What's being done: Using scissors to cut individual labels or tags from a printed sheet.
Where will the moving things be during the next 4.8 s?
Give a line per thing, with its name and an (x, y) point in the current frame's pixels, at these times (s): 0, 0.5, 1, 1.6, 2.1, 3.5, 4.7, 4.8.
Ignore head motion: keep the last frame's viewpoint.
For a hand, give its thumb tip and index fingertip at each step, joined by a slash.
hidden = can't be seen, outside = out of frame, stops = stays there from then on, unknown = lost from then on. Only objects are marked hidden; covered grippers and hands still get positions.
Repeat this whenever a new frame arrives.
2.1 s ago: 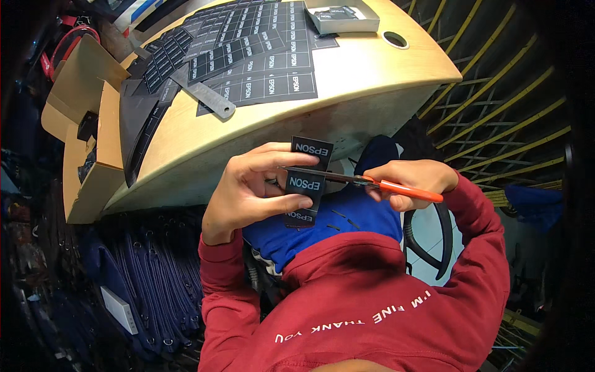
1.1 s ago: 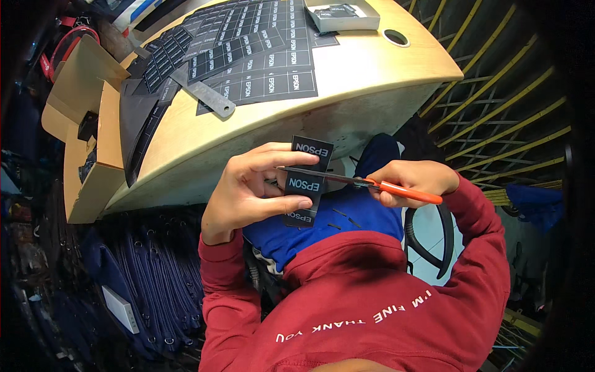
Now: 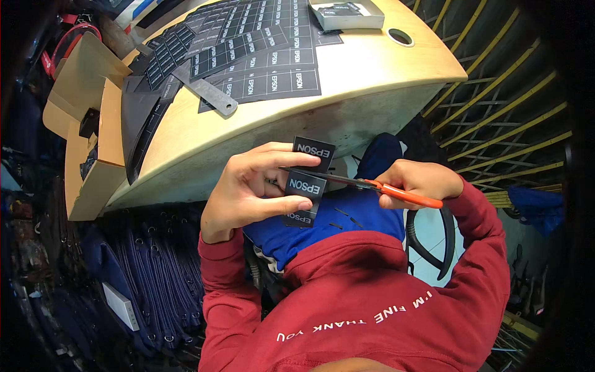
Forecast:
orange-handled scissors: (369, 184) (376, 131) (373, 22) (356, 75) (341, 111) (372, 179) (372, 183) (372, 184)
narrow black EPSON label strip: (305, 191) (307, 194) (315, 184) (301, 154) (304, 144) (306, 183) stops
single black EPSON label: (313, 154) (315, 136) (345, 37) hidden hidden hidden hidden hidden
left hand: (305, 210)/(310, 163) (312, 200)/(318, 140) (318, 186)/(308, 147) (301, 168)/(297, 138) (305, 165)/(301, 132) (304, 193)/(309, 140) unknown
right hand: (374, 205)/(398, 204) (363, 165)/(368, 166) (353, 41)/(360, 54) (336, 91)/(334, 88) (312, 137)/(325, 132) (388, 206)/(379, 199) (384, 209)/(381, 205) (383, 208)/(381, 205)

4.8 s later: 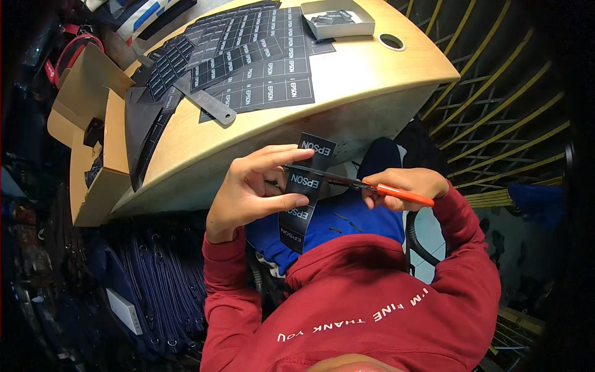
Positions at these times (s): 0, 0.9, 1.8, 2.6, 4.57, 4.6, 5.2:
orange-handled scissors: (366, 186) (366, 185) (365, 186) (356, 129) (362, 183) (363, 186) (362, 190)
narrow black EPSON label strip: (303, 191) (302, 190) (301, 192) (309, 205) (279, 167) (280, 170) (300, 194)
left hand: (302, 203)/(309, 153) (302, 203)/(307, 154) (300, 202)/(305, 154) (313, 197)/(319, 148) (281, 177)/(277, 136) (282, 180)/(279, 138) (300, 208)/(310, 164)
right hand: (377, 208)/(377, 206) (371, 202)/(383, 204) (369, 204)/(384, 203) (340, 154)/(342, 161) (368, 201)/(358, 191) (370, 204)/(360, 195) (375, 214)/(370, 209)

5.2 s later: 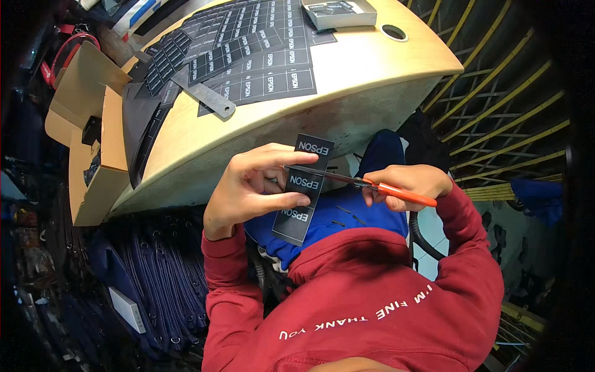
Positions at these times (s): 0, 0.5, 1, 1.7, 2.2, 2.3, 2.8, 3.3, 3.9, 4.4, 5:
orange-handled scissors: (366, 184) (364, 185) (364, 186) (363, 186) (361, 186) (361, 186) (362, 187) (363, 187) (363, 187) (364, 185) (356, 131)
narrow black EPSON label strip: (303, 189) (303, 190) (303, 191) (303, 191) (303, 191) (303, 191) (303, 191) (303, 192) (302, 192) (297, 207) (315, 209)
single black EPSON label: hidden hidden hidden hidden hidden hidden hidden hidden hidden (312, 152) (331, 161)
left hand: (303, 203)/(312, 157) (303, 205)/(312, 159) (302, 205)/(313, 161) (302, 203)/(313, 161) (302, 204)/(313, 161) (302, 203)/(313, 160) (302, 203)/(313, 160) (301, 203)/(312, 160) (301, 205)/(309, 160) (302, 201)/(311, 157) (320, 205)/(330, 170)
right hand: (379, 209)/(374, 203) (379, 207)/(374, 206) (381, 209)/(373, 207) (383, 211)/(370, 207) (377, 211)/(369, 206) (378, 210)/(366, 205) (370, 207)/(378, 206) (369, 206)/(378, 204) (366, 205)/(384, 204) (365, 202)/(385, 202) (340, 158)/(342, 159)

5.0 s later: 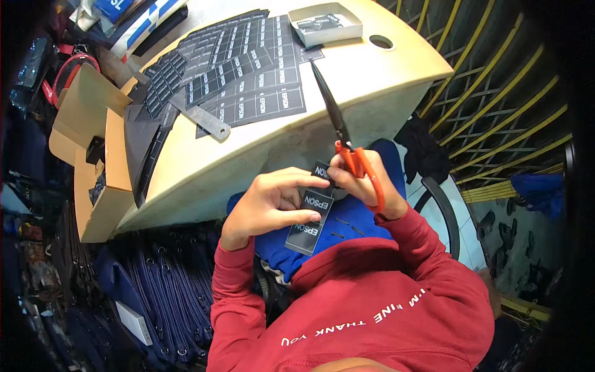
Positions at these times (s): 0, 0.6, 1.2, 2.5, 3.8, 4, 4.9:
orange-handled scissors: (346, 145) (351, 2) (316, 126) (350, 193) stops
narrow black EPSON label strip: (309, 222) (300, 203) (290, 177) (289, 184) (292, 188) stops
left hand: (314, 219)/(322, 184) (304, 192)/(294, 166) (293, 175)/(287, 157) (291, 210)/(294, 168) (293, 211)/(300, 171) stops
right hand: (332, 173)/(334, 173) (337, 17)/(344, 25) (299, 160)/(300, 151) (361, 215)/(358, 210) (357, 214)/(364, 213) (357, 214)/(365, 213) (352, 211)/(373, 208)

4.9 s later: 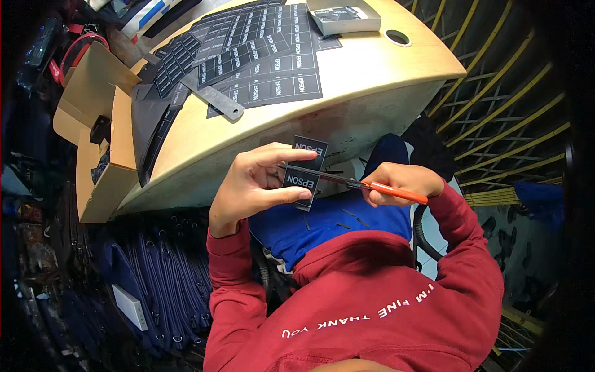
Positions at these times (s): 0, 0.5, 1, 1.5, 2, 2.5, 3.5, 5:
orange-handled scissors: (361, 185) (363, 174) (350, 133) (418, 149) (428, 166) (394, 169) (373, 175) (370, 184)
narrow black EPSON label strip: (304, 173) (295, 183) (318, 183) (343, 35) hidden hidden hidden hidden
single black EPSON label: hidden (299, 140) (324, 155) hidden hidden hidden hidden hidden
two-column black EPSON label sheet: (242, 58) (242, 58) (242, 58) (242, 58) (242, 58) (251, 59) (300, 62) (315, 80)
left hand: (305, 197)/(313, 155) (300, 191)/(302, 144) (321, 189)/(326, 161) (343, 36)/(340, 13) (295, 12)/(280, 2) (264, 76)/(255, 60) (310, 87)/(301, 76) (309, 122)/(316, 124)
right hand: (364, 200)/(383, 200) (361, 190)/(380, 190) (338, 156)/(339, 159) (403, 160)/(402, 166) (414, 176)/(412, 182) (382, 179)/(384, 181) (363, 195)/(364, 189) (364, 204)/(361, 200)

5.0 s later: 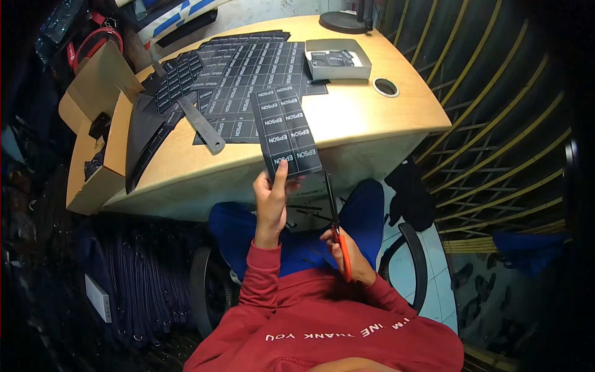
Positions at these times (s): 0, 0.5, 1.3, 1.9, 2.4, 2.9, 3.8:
orange-handled scissors: (337, 227) (316, 225) (311, 218) stops
two-column black EPSON label sheet: (285, 130) (287, 140) (283, 145) stops
left hand: (284, 163)/(291, 164) (290, 173)/(291, 173) (296, 183)/(293, 180) (297, 184)/(295, 181) (297, 184)/(294, 182) stops
right hand: (327, 245)/(326, 240) (310, 244)/(308, 238) (309, 234)/(303, 233) (308, 233)/(302, 233) (307, 233)/(302, 233) (311, 232)/(303, 234) (309, 228)/(311, 243)

